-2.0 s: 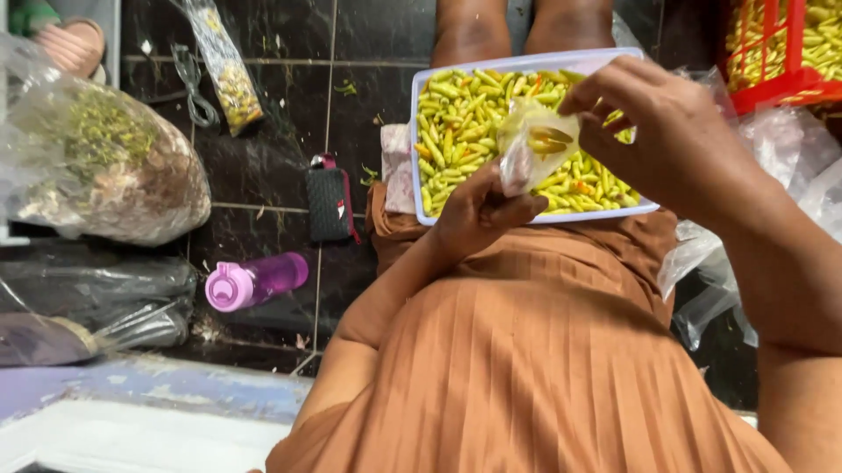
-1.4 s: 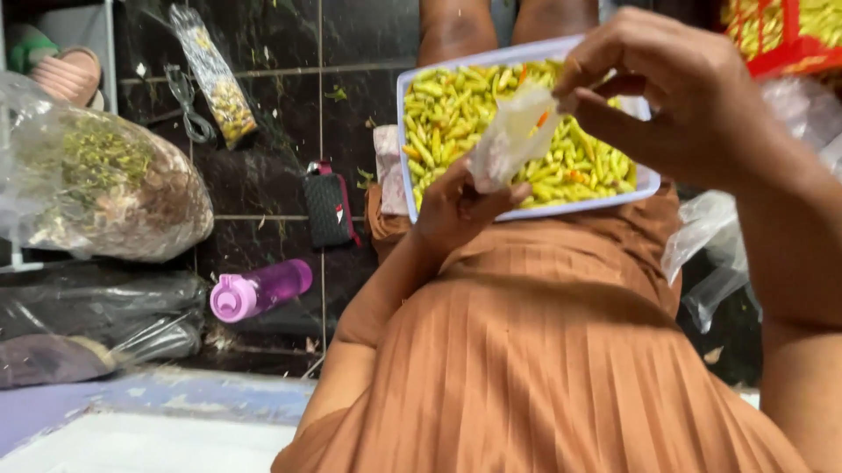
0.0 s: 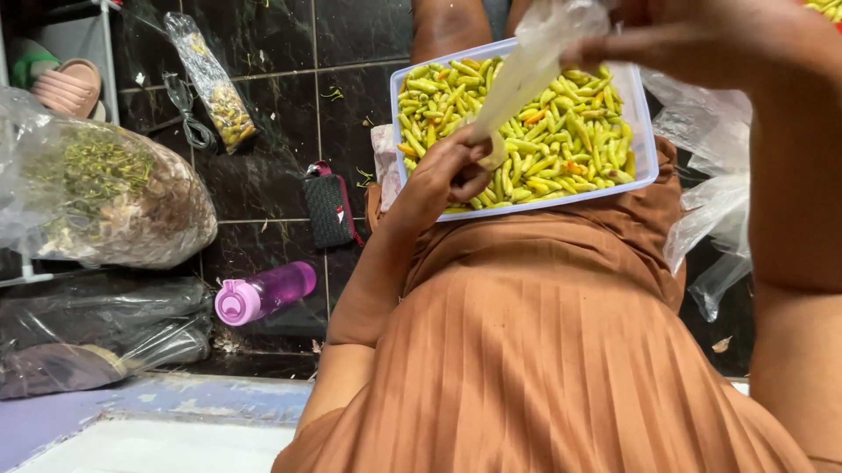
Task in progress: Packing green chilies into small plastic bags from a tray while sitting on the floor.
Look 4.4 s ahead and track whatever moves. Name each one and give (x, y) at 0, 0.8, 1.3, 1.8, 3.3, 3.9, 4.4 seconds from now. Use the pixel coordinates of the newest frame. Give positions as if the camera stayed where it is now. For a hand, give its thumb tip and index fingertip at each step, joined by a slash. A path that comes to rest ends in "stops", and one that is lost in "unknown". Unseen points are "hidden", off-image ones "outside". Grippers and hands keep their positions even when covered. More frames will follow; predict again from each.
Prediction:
small clear plastic bag of chilies: (516, 89) (480, 154) (513, 143) (688, 195) (529, 175) (538, 174) (511, 161)
left hand: (477, 148)/(480, 162) (511, 168)/(517, 177) (519, 167)/(529, 162) (606, 273)/(663, 215) (519, 197)/(544, 170) (534, 193)/(546, 203) (518, 188)/(510, 203)
right hand: (568, 66)/(567, 55) (563, 166)/(553, 163) (622, 177)/(601, 190) (635, 162)/(619, 138) (545, 176)/(558, 163) (541, 191)/(576, 161) (526, 186)/(546, 168)

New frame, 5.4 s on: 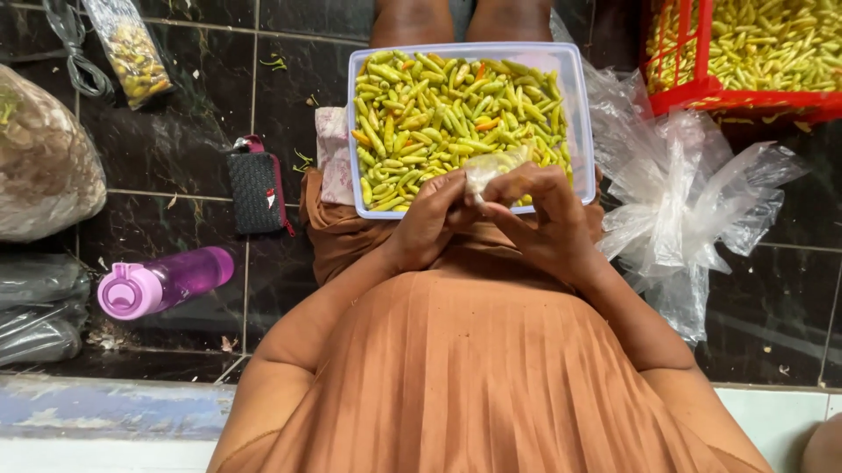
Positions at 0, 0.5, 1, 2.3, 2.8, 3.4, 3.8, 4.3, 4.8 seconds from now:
small clear plastic bag of chilies: (492, 176) (505, 190) (519, 185) (626, 14) stops
small clear plastic bag: hidden hidden hidden (606, 71) (500, 106) (384, 106) (378, 107) (439, 80) (441, 74)
left hand: (475, 179)/(476, 192) (485, 185)/(493, 196) (496, 191)/(513, 190) (444, 161)/(458, 161) (481, 186)/(493, 180) (446, 156)/(451, 150) (455, 158)/(457, 145) (459, 161)/(453, 143) (442, 149)/(447, 149)
right hand: (489, 208)/(518, 203) (491, 233)/(531, 237) (534, 177)/(569, 198) (644, 88)/(646, 86) (602, 181)/(623, 143) (481, 180)/(466, 165) (470, 140)/(463, 138) (451, 143)/(437, 143) (474, 143)/(462, 128)

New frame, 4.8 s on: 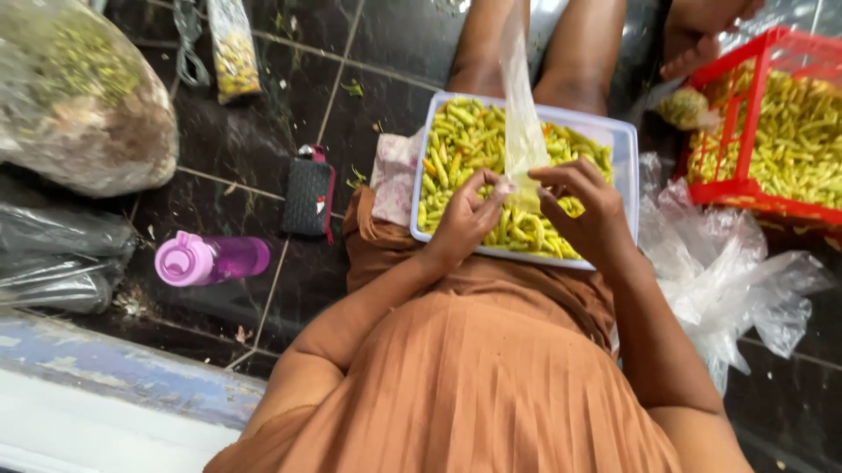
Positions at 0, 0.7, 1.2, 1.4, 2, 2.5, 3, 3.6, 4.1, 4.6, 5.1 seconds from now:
small clear plastic bag: (522, 125) (510, 158) (510, 135) (506, 140) (461, 141) (465, 150) (469, 146) (462, 143) (462, 135) (451, 131) (437, 123)
bundle of empty clear plastic bags: (717, 276) (717, 276) (717, 276) (717, 276) (717, 276) (697, 279) (701, 263) stops
left hand: (506, 190)/(511, 191) (498, 218)/(508, 213) (495, 230)/(509, 220) (491, 223)/(507, 206) (495, 212)/(508, 202) (494, 200)/(490, 205) (499, 194)/(499, 201) (485, 198)/(485, 196) (485, 195)/(484, 191) (485, 181)/(490, 179) (482, 172)/(484, 170)
right hand: (539, 190)/(532, 175) (539, 223)/(530, 192) (537, 191)/(543, 170) (547, 186)/(552, 163) (520, 230)/(515, 208) (668, 289)/(736, 282) (703, 266)/(740, 240) (514, 219)/(533, 169) (615, 154)/(611, 136) (696, 131)/(707, 107) (695, 139)/(698, 125)

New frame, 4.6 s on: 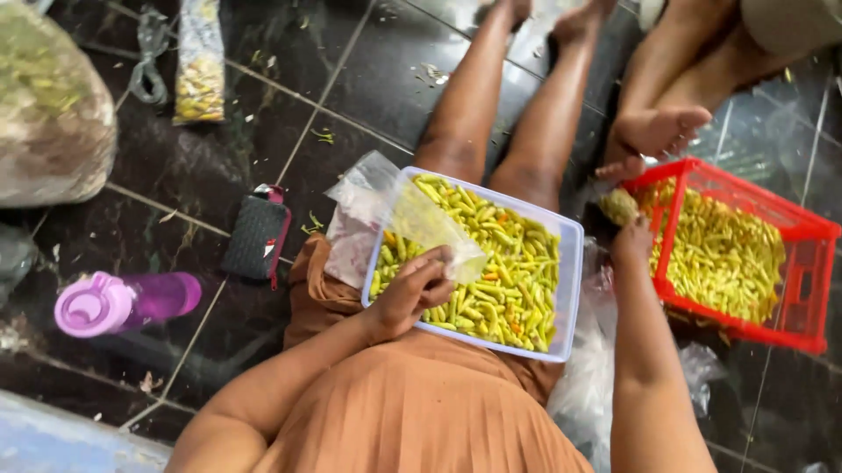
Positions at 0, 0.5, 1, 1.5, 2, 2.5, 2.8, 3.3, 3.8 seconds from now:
small clear plastic bag of chilies: (618, 206) (615, 211) (552, 83) (404, 11) hidden hidden hidden hidden hidden
small clear plastic bag: (418, 217) (406, 205) (407, 205) (385, 186) (408, 194) (432, 209) (441, 215) (436, 218) (427, 208)
left hand: (445, 270)/(450, 270) (442, 259)/(445, 259) (452, 261)/(442, 271) (424, 240)/(416, 240) (431, 238)/(431, 250) (454, 260)/(452, 261) (464, 265)/(466, 266) (484, 277)/(492, 273) (485, 274)/(497, 273)
right hand: (626, 231)/(637, 212) (626, 238)/(628, 226) (593, 102)/(587, 92) (403, 32)/(411, 9) (533, 212)/(530, 214) (484, 290)/(490, 250) (531, 268)/(533, 251) (520, 269)/(515, 256) (524, 259)/(512, 234)

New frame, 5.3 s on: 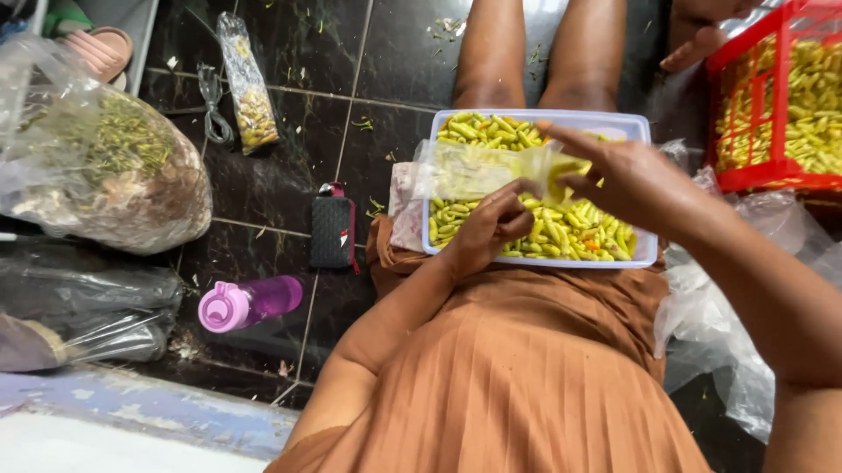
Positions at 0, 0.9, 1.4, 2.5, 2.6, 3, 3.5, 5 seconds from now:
small clear plastic bag: (489, 171) (459, 161) (457, 161) (485, 170) (493, 166) (514, 194) (491, 185) (487, 185)
left hand: (525, 203)/(539, 203) (499, 179)/(517, 194) (507, 188)/(528, 188) (517, 201)/(542, 191) (520, 208)/(542, 195) (529, 229)/(529, 224) (507, 202)/(522, 194) (508, 207)/(536, 199)
right hand: (564, 184)/(538, 121) (557, 212)/(552, 179) (551, 213)/(548, 191) (566, 190)/(543, 104) (574, 185)/(546, 107) (569, 223)/(552, 129) (574, 219)/(577, 178) (563, 196)/(548, 171)

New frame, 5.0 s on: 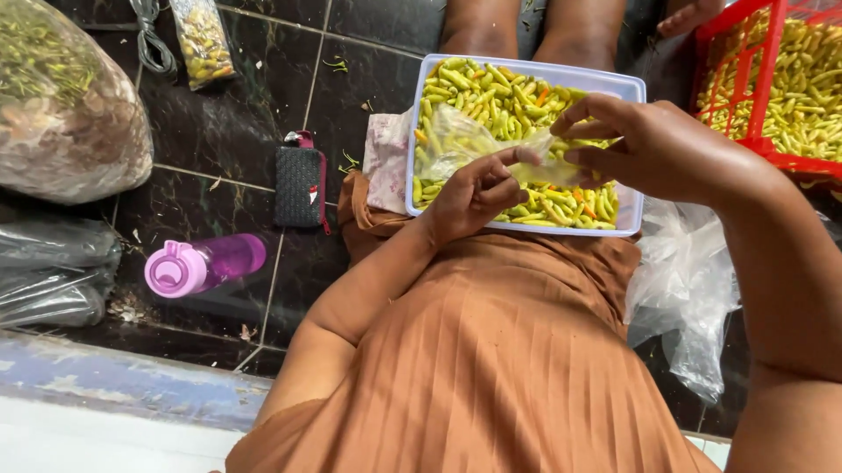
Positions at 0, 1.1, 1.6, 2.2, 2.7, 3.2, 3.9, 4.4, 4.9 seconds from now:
small clear plastic bag: (489, 147) (476, 144) (471, 145) (472, 147) (506, 149) (547, 158) (601, 140) (604, 142) (589, 162)
left hand: (508, 173)/(540, 166) (496, 164)/(522, 154) (495, 166)/(516, 158) (490, 164)/(517, 142) (480, 162)/(498, 154) (492, 176)/(518, 170) (495, 159)/(564, 157) (492, 175)/(575, 165) (520, 196)/(557, 189)
right hand: (573, 164)/(558, 136) (580, 164)/(582, 139) (542, 167)/(538, 150) (544, 167)/(528, 124) (555, 147)/(553, 111) (605, 119)/(597, 101) (653, 123)/(643, 111) (542, 194)/(558, 160) (602, 173)/(596, 159)

